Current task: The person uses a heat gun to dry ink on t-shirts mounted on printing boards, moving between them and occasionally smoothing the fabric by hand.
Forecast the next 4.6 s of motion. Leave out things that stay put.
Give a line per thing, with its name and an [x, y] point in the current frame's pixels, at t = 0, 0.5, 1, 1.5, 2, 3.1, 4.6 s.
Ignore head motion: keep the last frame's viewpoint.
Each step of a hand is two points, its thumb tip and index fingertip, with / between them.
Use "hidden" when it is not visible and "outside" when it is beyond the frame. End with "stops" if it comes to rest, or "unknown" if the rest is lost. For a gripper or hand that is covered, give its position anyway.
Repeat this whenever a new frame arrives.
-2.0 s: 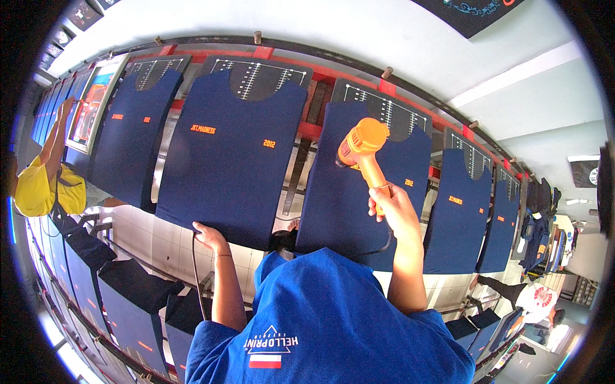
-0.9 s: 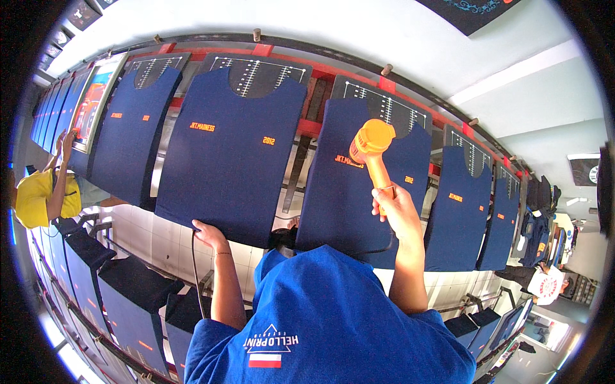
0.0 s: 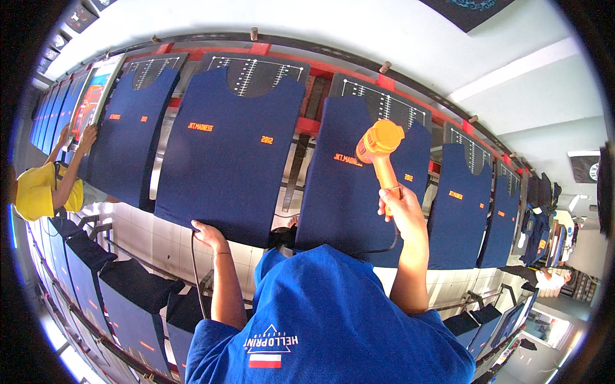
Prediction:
orange corded heat gun: [380, 147] [381, 147] [386, 149] [390, 153] [349, 152] [167, 103] [169, 103]
left hand: [193, 219]/[199, 225] [192, 220]/[198, 225] [192, 219]/[199, 226] [192, 217]/[200, 221] [175, 239]/[186, 237] [115, 199]/[124, 196] [120, 195]/[127, 193]
right hand: [384, 189]/[382, 193] [385, 189]/[384, 192] [389, 191]/[388, 194] [393, 194]/[390, 198] [348, 203]/[348, 200] [165, 140]/[176, 144] [165, 140]/[175, 144]

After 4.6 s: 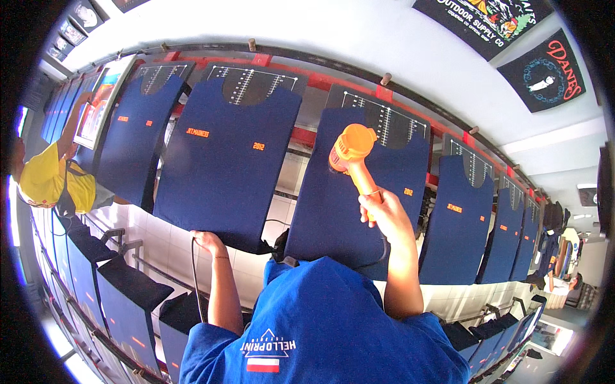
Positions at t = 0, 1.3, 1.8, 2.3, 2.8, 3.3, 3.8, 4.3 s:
orange corded heat gun: [353, 152] [360, 156] [364, 158] [371, 158] [377, 158] [376, 160] stops
left hand: [191, 229]/[198, 226] [193, 230]/[200, 227] [190, 230]/[199, 226] [192, 231]/[197, 228] [191, 231]/[198, 226] [193, 231]/[198, 229] [193, 231]/[197, 227] [173, 236]/[181, 234]
right hand: [360, 197]/[360, 199] [370, 198]/[370, 201] [372, 202]/[373, 204] [379, 201]/[378, 203] [381, 202]/[379, 203] [383, 203]/[382, 205] [388, 205]/[387, 207] [378, 204]/[375, 209]

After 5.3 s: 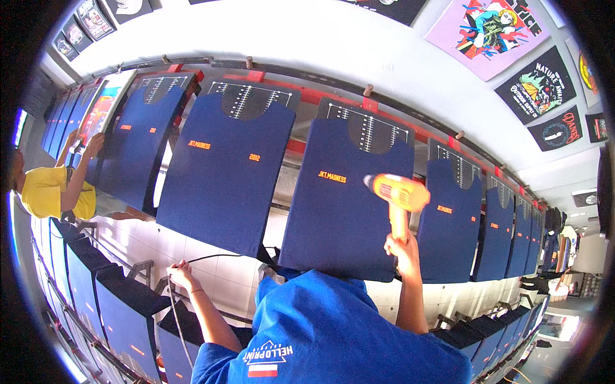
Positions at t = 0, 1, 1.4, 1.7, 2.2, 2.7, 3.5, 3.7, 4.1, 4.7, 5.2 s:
orange corded heat gun: [398, 196] [366, 150] [340, 154] [333, 154] [331, 155] [333, 156] [341, 156] [343, 156] [347, 158] [350, 161] [353, 161]
left hand: [170, 267]/[175, 262] [183, 223]/[176, 223] [198, 224]/[183, 223] stops
right hand: [389, 238]/[391, 232] [376, 191]/[367, 192] [349, 192]/[349, 198] [345, 189]/[345, 195] [340, 192]/[341, 195] [342, 192]/[343, 196] [348, 192]/[349, 196] [351, 192]/[350, 196] [354, 193]/[354, 197] [359, 195]/[359, 200] [360, 197]/[360, 200]

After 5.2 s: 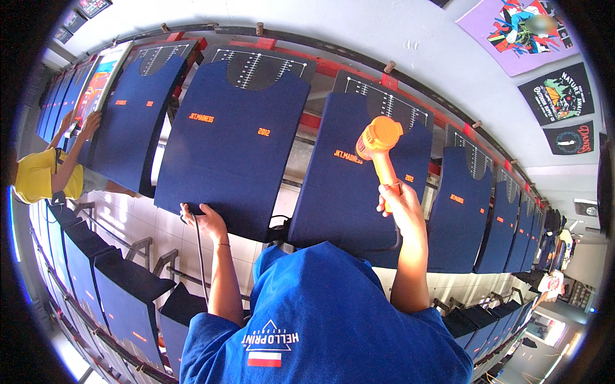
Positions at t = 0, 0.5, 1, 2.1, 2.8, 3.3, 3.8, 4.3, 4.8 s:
orange corded heat gun: [379, 145] [381, 147] [387, 148] [380, 146] [258, 150] [176, 117] [167, 94] stops
left hand: [201, 205]/[184, 205] [201, 206]/[183, 205] [201, 206]/[183, 205] [200, 206]/[183, 205] [90, 227]/[93, 223] [98, 195]/[103, 192] [113, 180]/[121, 178] stops
right hand: [384, 185]/[383, 188] [388, 186]/[386, 190] [391, 189]/[389, 191] [387, 188]/[384, 191] [269, 205]/[272, 207] [170, 161]/[181, 167] [164, 126]/[172, 131] stops

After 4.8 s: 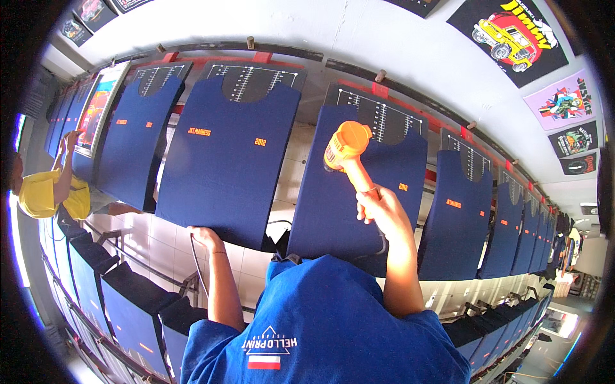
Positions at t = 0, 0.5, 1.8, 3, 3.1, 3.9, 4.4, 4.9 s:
orange corded heat gun: [348, 151] [350, 151] [366, 154] [374, 157] [373, 157] [369, 158] [256, 152] [161, 110]
left hand: [192, 227]/[197, 223] [190, 227]/[197, 223] [189, 226]/[197, 223] [187, 226]/[197, 222] [187, 226]/[196, 222] [188, 226]/[195, 222] [132, 233]/[137, 228] [108, 206]/[115, 203]
right hand: [357, 194]/[356, 195] [361, 194]/[360, 195] [374, 198]/[372, 200] [380, 198]/[379, 199] [379, 199]/[378, 200] [373, 200]/[371, 201] [263, 192]/[264, 198] [159, 137]/[170, 146]

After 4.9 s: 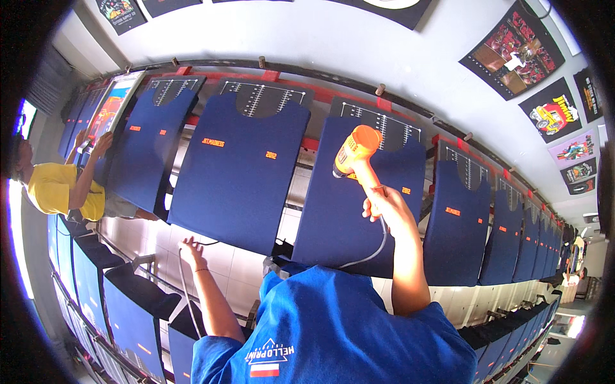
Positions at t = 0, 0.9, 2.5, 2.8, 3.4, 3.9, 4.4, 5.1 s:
orange corded heat gun: [357, 156] [351, 151] [354, 154] [359, 155] [365, 156] [368, 158] [372, 161] [379, 164]
left hand: [180, 241]/[186, 238] [186, 229]/[196, 228] stops
right hand: [370, 189]/[366, 196] [358, 187]/[358, 193] [360, 191]/[360, 196] [363, 192]/[363, 194] [369, 194]/[368, 197] [373, 195]/[371, 199] [376, 196]/[374, 200] [382, 200]/[380, 203]

